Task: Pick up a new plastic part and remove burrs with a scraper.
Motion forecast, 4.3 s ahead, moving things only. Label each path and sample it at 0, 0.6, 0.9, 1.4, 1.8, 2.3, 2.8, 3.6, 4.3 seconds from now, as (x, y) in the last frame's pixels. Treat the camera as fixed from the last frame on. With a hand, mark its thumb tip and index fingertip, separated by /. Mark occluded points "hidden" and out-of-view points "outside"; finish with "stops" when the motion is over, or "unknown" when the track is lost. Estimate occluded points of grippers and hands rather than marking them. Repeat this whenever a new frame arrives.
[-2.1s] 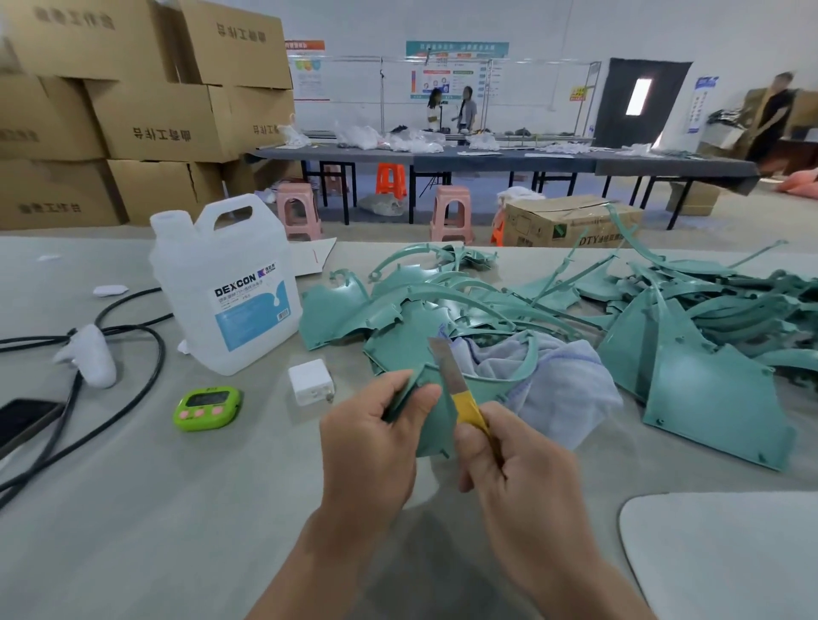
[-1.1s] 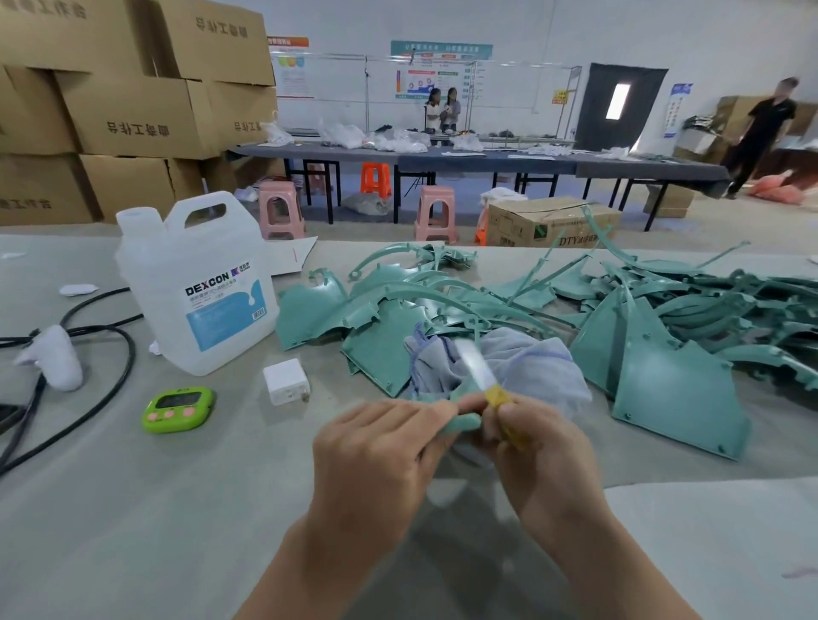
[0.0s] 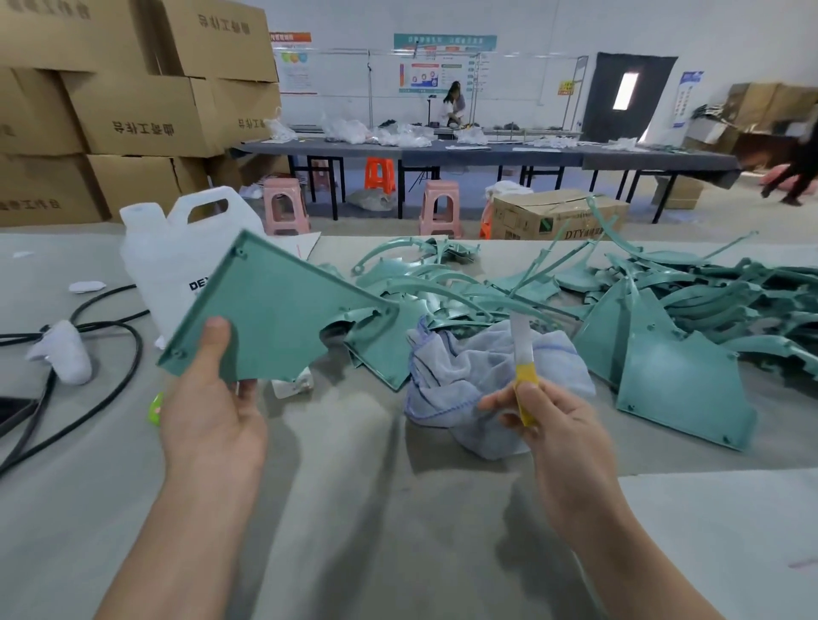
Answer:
green plastic part with long arm: (268, 313) (422, 379) (418, 370) (426, 377) (427, 374) (442, 389) (498, 423) (437, 402) (405, 375)
yellow-handled scraper: (525, 367) (509, 373) (456, 407) (494, 371) (492, 373) (508, 375) (549, 373) (524, 360) (472, 406)
left hand: (222, 316)/(211, 313) (418, 410)/(421, 379) (412, 402)/(421, 362) (409, 398)/(425, 364) (401, 399)/(417, 369) (419, 414)/(440, 385) (440, 417)/(436, 369) (389, 397)/(388, 419) (369, 386)/(383, 397)
right hand: (516, 381)/(491, 401) (505, 387)/(488, 408) (457, 418)/(447, 442) (490, 388)/(482, 412) (493, 393)/(484, 418) (495, 396)/(478, 410) (538, 381)/(541, 397) (526, 377)/(508, 395) (481, 415)/(476, 388)

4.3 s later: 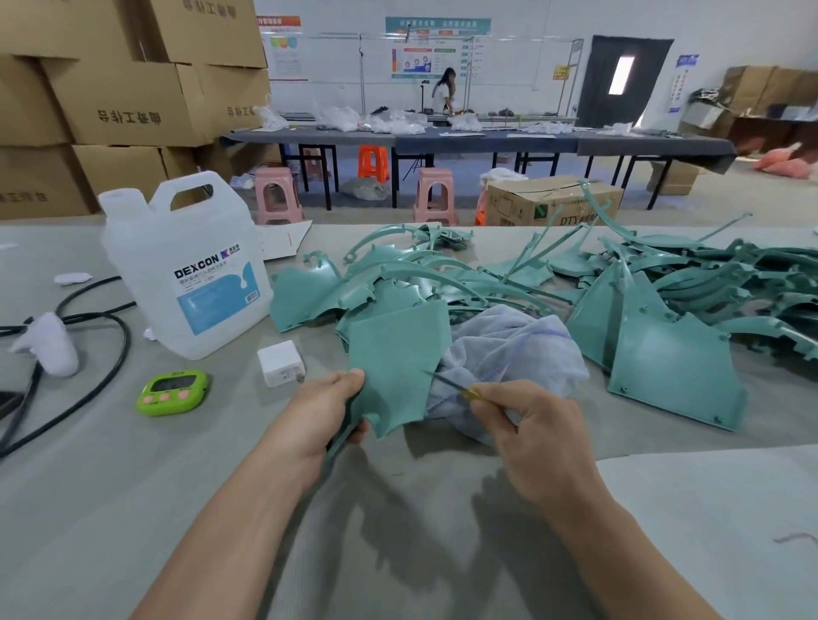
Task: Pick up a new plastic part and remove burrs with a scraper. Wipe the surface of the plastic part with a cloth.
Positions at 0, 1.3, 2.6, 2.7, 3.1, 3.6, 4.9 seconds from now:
green plastic part with long arm: (396, 362) (378, 342) (425, 335) (429, 333) (408, 371) (379, 406) (361, 383)
yellow-handled scraper: (464, 391) (445, 395) (453, 412) (454, 413) (474, 460) (494, 507) (494, 507)
light blue-gray cloth: (514, 358) (514, 358) (514, 358) (514, 358) (514, 358) (489, 366) (448, 387)
left hand: (360, 373)/(374, 384) (352, 364)/(362, 379) (407, 405)/(408, 360) (412, 408)/(405, 362) (382, 368)/(377, 343) (327, 395)/(362, 380) (296, 364)/(341, 359)
right hand: (472, 399)/(467, 373) (463, 401)/(457, 406) (410, 426)/(409, 444) (426, 434)/(420, 446) (476, 535)/(441, 500) (506, 364)/(548, 356) (430, 316)/(437, 289)

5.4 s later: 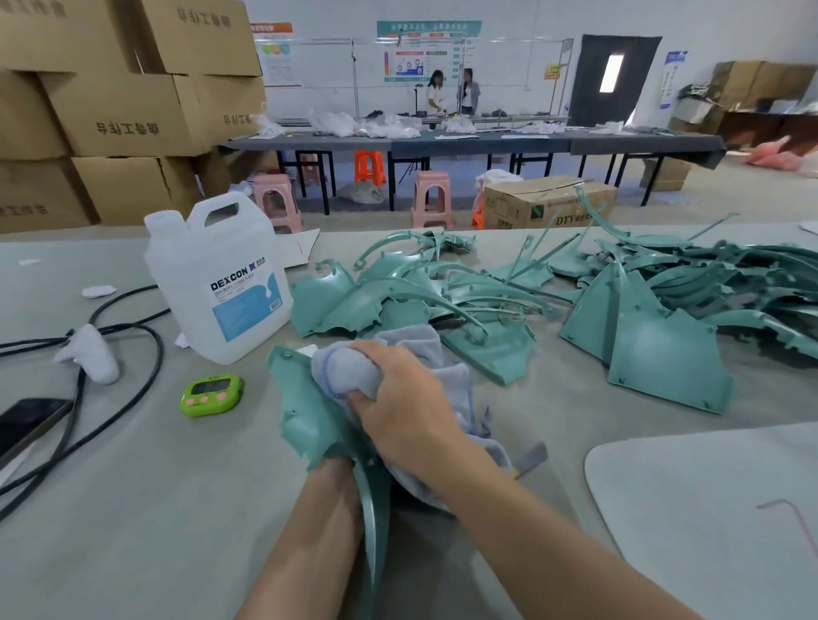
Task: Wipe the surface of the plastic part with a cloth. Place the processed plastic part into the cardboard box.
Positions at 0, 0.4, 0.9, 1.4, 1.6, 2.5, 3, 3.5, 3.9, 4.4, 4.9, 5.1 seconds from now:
green plastic part with long arm: (376, 376) (369, 373) (361, 369) (416, 328) (484, 324) outside hidden hidden hidden hidden hidden hidden
light blue-gray cloth: (415, 384) (383, 395) (475, 364) (511, 450) (511, 450) (511, 450) (511, 450) (511, 450) (511, 450) (482, 420) (481, 429) (485, 419)
green plastic part with long arm: (355, 307) (355, 307) (355, 307) (355, 307) (355, 307) (355, 307) (355, 307) (355, 307) (355, 307) (355, 307) (361, 303) (390, 193)
right hand: (350, 385)/(344, 339) (400, 460)/(356, 416) (422, 397)/(442, 422) (443, 410)/(463, 432) (501, 403)/(508, 432) unknown

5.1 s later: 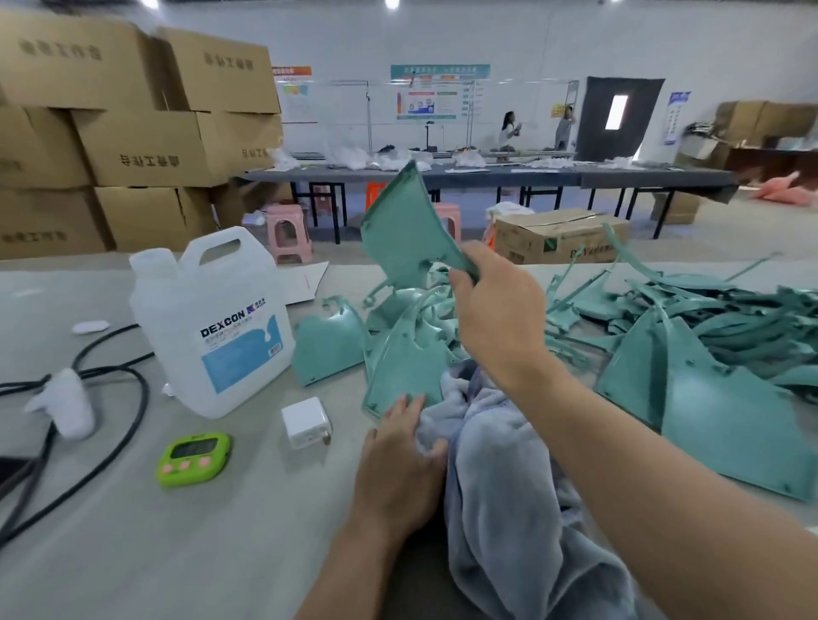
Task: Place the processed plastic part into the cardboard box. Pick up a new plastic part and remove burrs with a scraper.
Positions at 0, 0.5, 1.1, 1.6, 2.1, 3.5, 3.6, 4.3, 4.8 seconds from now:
yellow-handled scraper: (645, 604) (645, 604) (645, 604) (645, 604) (603, 449) (524, 434) (522, 437) (493, 502) (505, 518)
light blue-gray cloth: (518, 505) (529, 442) (498, 463) (588, 396) (599, 390) stops
green plastic part with long arm: (406, 233) (420, 384) (407, 400) (413, 402) (429, 431) (443, 434) (440, 433) (414, 406) (408, 402)
left hand: (441, 430)/(419, 385) (416, 402)/(447, 404) (405, 413)/(406, 422) (402, 417)/(413, 418) (410, 423)/(415, 436) (423, 424)/(432, 442) (420, 424)/(429, 439) (392, 413)/(401, 425) (384, 414)/(390, 423)
right hand: (460, 271)/(454, 271) (476, 492)/(467, 450) (487, 573)/(489, 420) (616, 418)/(596, 394) (623, 458)/(613, 461) (534, 456)/(527, 436) (529, 459)/(524, 440) (521, 513)/(500, 494) (528, 526)/(509, 514)

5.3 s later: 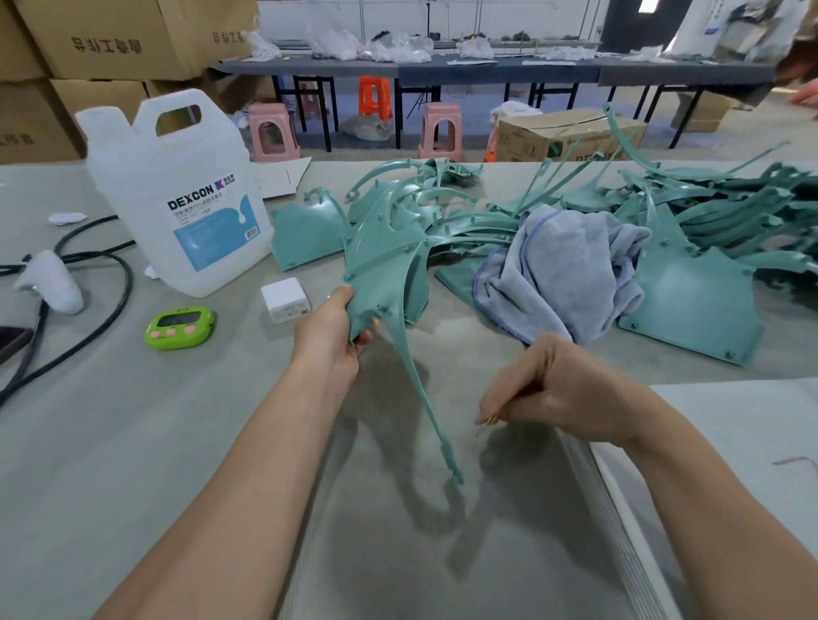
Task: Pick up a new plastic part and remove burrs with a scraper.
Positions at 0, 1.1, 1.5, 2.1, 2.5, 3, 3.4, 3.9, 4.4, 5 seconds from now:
yellow-handled scraper: (488, 421) (528, 304) (534, 304) (554, 299) (540, 314) (542, 290) (536, 298) (536, 297) (563, 277) (555, 307)
green plastic part with long arm: (381, 284) (430, 315) (445, 333) (479, 290) (456, 303) (490, 308) (481, 294) (463, 274) (478, 284) (517, 345)
left hand: (354, 289)/(360, 298) (417, 313)/(422, 334) (422, 311)/(427, 324) (445, 302)/(466, 290) (445, 355)/(446, 311) (448, 323)/(475, 300) (440, 314)/(468, 285) (430, 303)/(438, 290) (444, 310)/(457, 288) (484, 356)/(506, 348)
right hand: (491, 413)/(467, 406) (529, 331)/(519, 310) (530, 332)/(521, 315) (548, 321)/(541, 308) (535, 327)/(536, 334) (535, 301)/(533, 311) (527, 321)/(539, 325) (530, 311)/(528, 323) (550, 294)/(558, 310) (539, 318)/(532, 321)

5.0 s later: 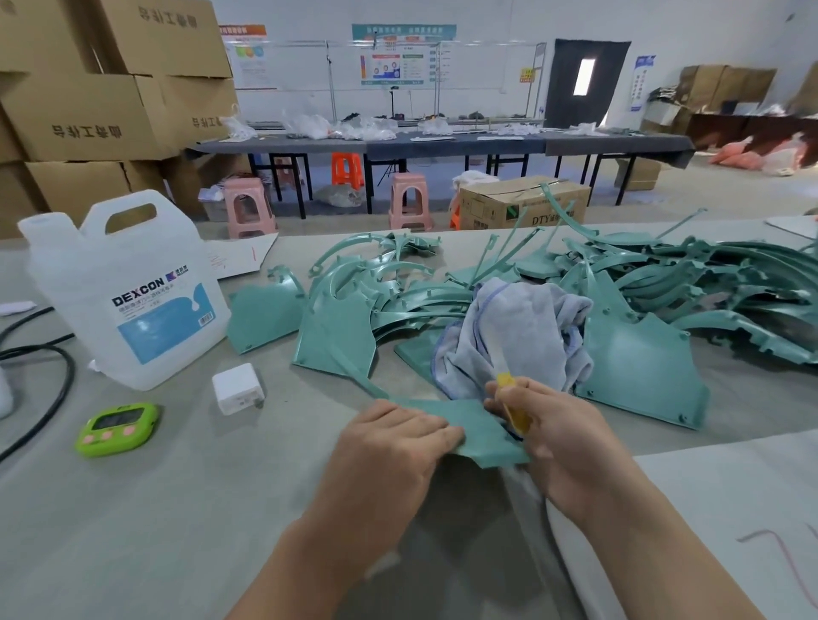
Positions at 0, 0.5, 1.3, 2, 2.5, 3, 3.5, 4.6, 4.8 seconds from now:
yellow-handled scraper: (506, 384) (498, 382) (480, 366) (484, 371) (534, 349) (471, 373) (467, 379) (501, 375) (491, 384)
green plastic part with long arm: (470, 428) (450, 420) (418, 398) (424, 419) (445, 386) (418, 381) (408, 388) (428, 382) (417, 408)
left hand: (438, 442)/(459, 433) (441, 435)/(415, 404) (402, 399)/(383, 412) (406, 397)/(385, 414) (420, 426)/(394, 419) (399, 430)/(380, 421) (392, 434)/(379, 413) (356, 378)/(301, 339) (419, 432)/(407, 402)
right hand: (491, 397)/(484, 401) (491, 401)/(482, 404) (483, 374)/(485, 396) (467, 386)/(464, 397) (522, 366)/(509, 370) (473, 391)/(479, 370) (475, 392)/(465, 392) (493, 388)/(484, 384) (473, 399)/(470, 401)

